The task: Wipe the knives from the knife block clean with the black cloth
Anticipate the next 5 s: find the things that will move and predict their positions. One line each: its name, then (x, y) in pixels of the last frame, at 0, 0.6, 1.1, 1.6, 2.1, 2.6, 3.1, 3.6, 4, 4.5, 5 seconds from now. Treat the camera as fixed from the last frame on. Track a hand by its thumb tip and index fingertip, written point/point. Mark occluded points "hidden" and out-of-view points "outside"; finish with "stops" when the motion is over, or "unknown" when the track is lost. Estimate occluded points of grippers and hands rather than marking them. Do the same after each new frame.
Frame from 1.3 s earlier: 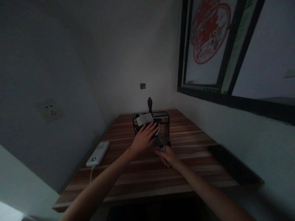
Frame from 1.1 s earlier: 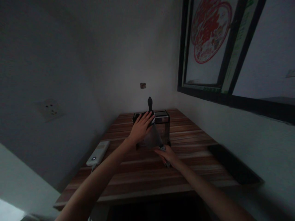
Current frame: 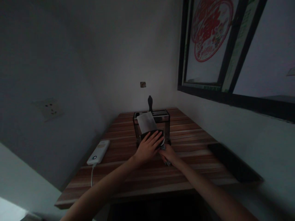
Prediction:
steel cleaver: (149, 127) (150, 131) (148, 125) (152, 133) (152, 133) (152, 133) (147, 121) (151, 130) (150, 130) (156, 137) (152, 134)
black cloth: (153, 136) (155, 142) (151, 133) (144, 115) (143, 115) (144, 116) (149, 130) (153, 136) (155, 141) (147, 124) (143, 115)
left hand: (160, 148)/(164, 138) (163, 155)/(168, 145) (158, 144)/(163, 134) (151, 122)/(154, 114) (151, 122)/(154, 113) (152, 124)/(155, 114) (157, 140)/(161, 130) unknown
right hand: (157, 150)/(161, 154) (158, 149)/(159, 153) (155, 150)/(160, 154) (155, 150)/(159, 153) (155, 153)/(159, 150) (155, 151)/(158, 151) (156, 151)/(161, 156) (157, 150)/(155, 147) (157, 150)/(156, 150) (157, 151)/(162, 156) (156, 151)/(161, 156)

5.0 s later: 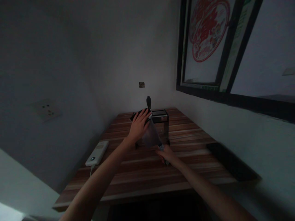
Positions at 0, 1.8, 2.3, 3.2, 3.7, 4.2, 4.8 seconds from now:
steel cleaver: (151, 134) (149, 130) (156, 139) (151, 134) (155, 138) (149, 131) (148, 129)
black cloth: (142, 115) (154, 142) (149, 132) (141, 115) (146, 125) (154, 143) (152, 140)
left hand: (149, 122)/(152, 113) (161, 153)/(166, 143) unknown
right hand: (155, 151)/(160, 156) (156, 149)/(154, 150) (156, 152)/(161, 157) (155, 151)/(161, 156) (155, 151)/(159, 155) (157, 150)/(154, 149) (155, 150)/(157, 153)

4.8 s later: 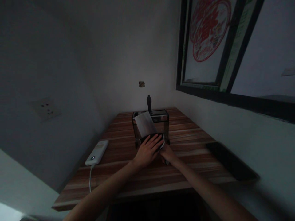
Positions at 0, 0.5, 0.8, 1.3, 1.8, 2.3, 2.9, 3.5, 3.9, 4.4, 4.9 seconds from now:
steel cleaver: (148, 129) (152, 135) (151, 134) (151, 134) (145, 122) (149, 131) (148, 125) (152, 133) (152, 133) (155, 137) (150, 131)
black cloth: (153, 139) (144, 120) (142, 115) (141, 116) (148, 130) (154, 143) (151, 135) (142, 114) (142, 114) (145, 121) (156, 142)
left hand: (159, 151)/(164, 141) (151, 128)/(155, 119) (149, 121)/(152, 113) (149, 122)/(152, 114) (155, 141)/(159, 131) (160, 154)/(165, 145) (159, 146)/(163, 136) (149, 120)/(152, 111) (150, 120)/(152, 111) (153, 129)/(157, 120) (164, 154)/(168, 144)

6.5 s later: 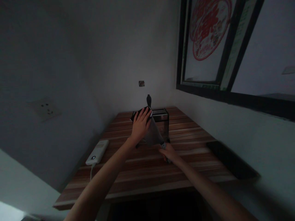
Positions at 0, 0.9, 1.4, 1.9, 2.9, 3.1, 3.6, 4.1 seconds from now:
steel cleaver: (153, 133) (150, 130) (150, 130) (146, 121) (153, 133) (155, 136) hidden hidden
black cloth: (142, 114) (156, 143) (155, 142) (149, 129) (143, 116) (145, 120) (156, 142) (156, 142)
left hand: (150, 120)/(152, 111) (164, 153)/(169, 144) (163, 152)/(168, 143) (156, 139)/(161, 130) (151, 123)/(154, 114) (153, 127)/(156, 118) (164, 152)/(168, 142) (164, 154)/(168, 144)

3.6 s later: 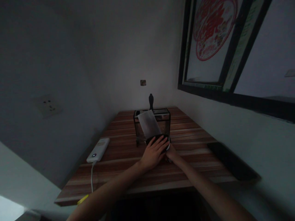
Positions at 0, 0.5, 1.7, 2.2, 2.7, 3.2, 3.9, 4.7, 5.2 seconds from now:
steel cleaver: hidden hidden (153, 132) (153, 132) (151, 131) (159, 123) (156, 126) stops
black cloth: (158, 141) (158, 141) (144, 113) (142, 113) (130, 125) (150, 141) (151, 144) stops
left hand: (165, 152)/(169, 142) (165, 153)/(170, 144) (151, 121)/(154, 111) (148, 117)/(151, 108) (125, 125)/(127, 122) (146, 138)/(147, 137) (149, 140)/(151, 138) stops

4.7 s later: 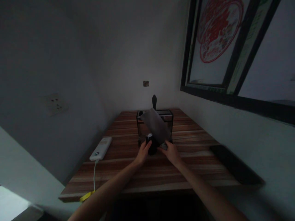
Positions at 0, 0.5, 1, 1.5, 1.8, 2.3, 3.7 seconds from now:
black cloth: (152, 145) (153, 145) (152, 145) (145, 138) (131, 121) (149, 110) (150, 113)
left hand: (151, 141)/(154, 139) (153, 141)/(155, 139) (154, 142)/(155, 139) (141, 136)/(142, 134) (126, 121)/(127, 118) (153, 115)/(154, 106) (155, 121)/(158, 110)
right hand: (157, 147)/(161, 145) (157, 147)/(161, 149) (157, 147)/(157, 148) (157, 147)/(160, 152) stops

